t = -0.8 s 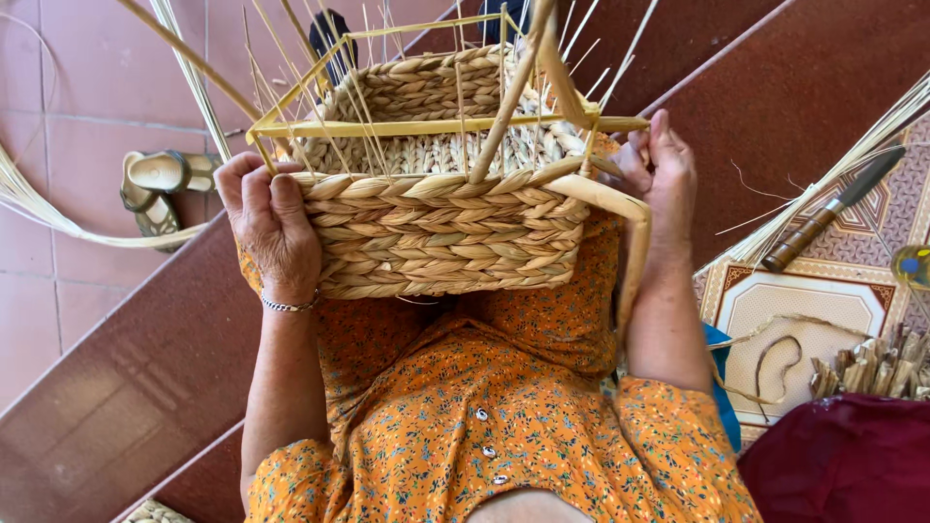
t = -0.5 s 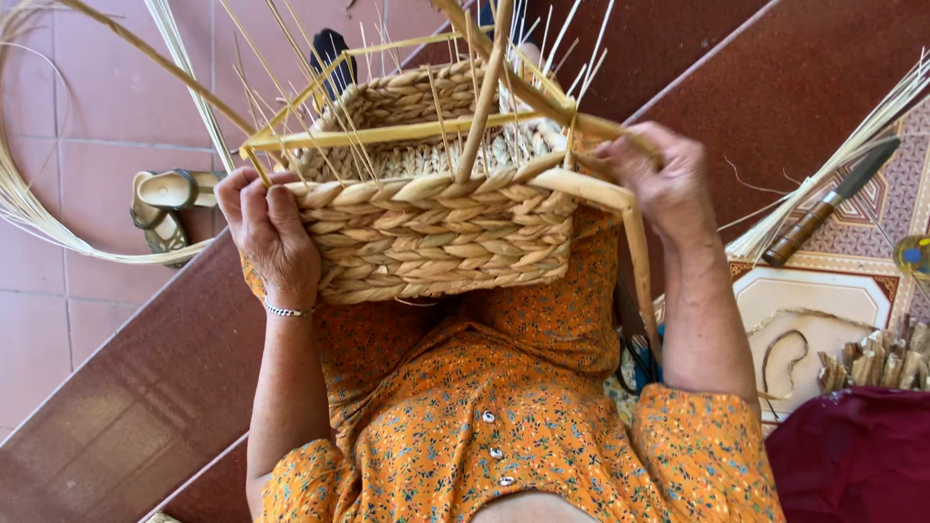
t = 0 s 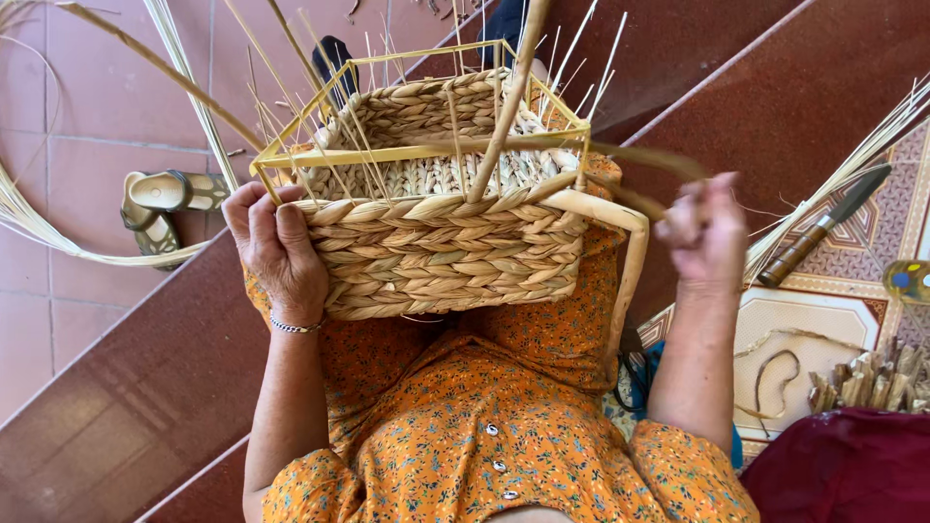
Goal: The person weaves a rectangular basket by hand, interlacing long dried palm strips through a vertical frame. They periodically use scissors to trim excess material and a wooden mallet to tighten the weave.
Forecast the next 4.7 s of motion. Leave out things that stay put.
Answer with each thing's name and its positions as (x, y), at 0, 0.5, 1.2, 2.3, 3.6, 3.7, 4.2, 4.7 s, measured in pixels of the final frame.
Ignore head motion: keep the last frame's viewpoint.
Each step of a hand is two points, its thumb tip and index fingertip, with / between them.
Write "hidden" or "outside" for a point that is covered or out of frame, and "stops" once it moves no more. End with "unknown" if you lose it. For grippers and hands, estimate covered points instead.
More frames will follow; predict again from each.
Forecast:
rectangular woven basket with frame: (433, 200) (428, 204) (427, 219) (443, 215) (431, 200) stops
long creased dried palm strip: (661, 160) (765, 227) (280, 409) (329, 351) (514, 380) stops
thick pale dried palm strip: (639, 232) (639, 232) (690, 219) (752, 238) (610, 63) (610, 60) (636, 64) (673, 96)
left hand: (284, 202)/(295, 192) (338, 221)/(291, 206) (490, 249)/(509, 260) (484, 269)/(495, 287) (546, 184)/(557, 132) (547, 175)/(556, 136) (547, 159)/(550, 150) (540, 168)/(551, 151)
right hand: (738, 180)/(695, 196) outside (587, 225)/(598, 207) (595, 181)/(584, 179) (600, 157)/(578, 140) (586, 148)/(567, 155) (562, 163)/(566, 154) (594, 130)/(603, 101)

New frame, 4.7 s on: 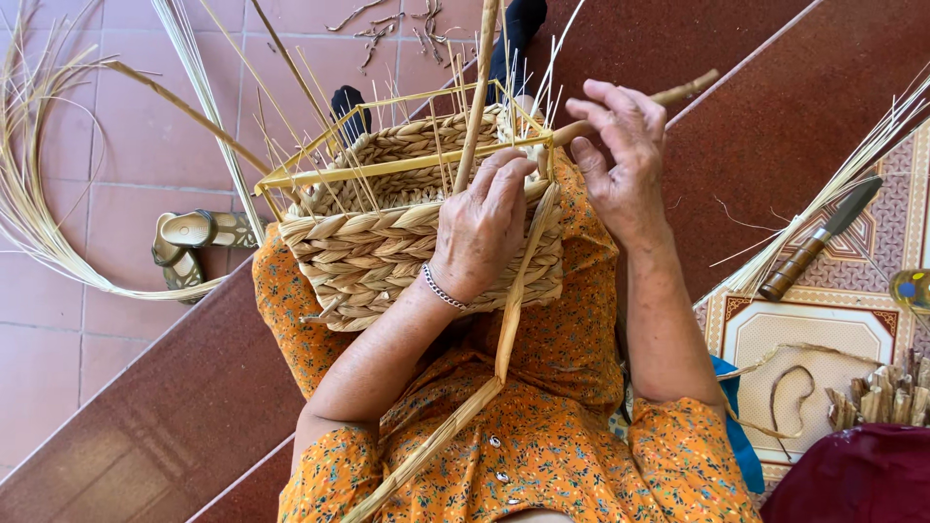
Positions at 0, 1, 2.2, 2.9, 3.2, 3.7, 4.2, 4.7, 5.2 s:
rectangular woven basket with frame: (414, 212) (419, 212) (415, 205) (410, 235) (416, 269) (413, 275) (428, 229) (431, 209) (418, 201)
thick pale dried palm strip: (639, 105) (524, 156) (511, 214) (479, 277) (465, 280) (452, 293) (519, 273) stops
black-handled scissors: hidden hidden hidden hidden hidden (616, 402) (670, 370) (736, 286) (598, 233)
left hand: (519, 176)/(526, 158) (526, 189)/(504, 149) (501, 273)/(498, 255) (463, 362)/(454, 330) (435, 322)/(442, 302) (440, 336)/(443, 315) (503, 309)/(501, 284) (488, 102)/(468, 97) (474, 102)/(451, 104)
right hand: (573, 143)/(579, 116) (545, 167)/(546, 158) (499, 226)/(510, 223) (473, 294)/(468, 280) (630, 324)/(629, 314) (635, 419)/(642, 422) (672, 403)/(692, 378) (707, 340)/(745, 271) (605, 300)/(618, 211)

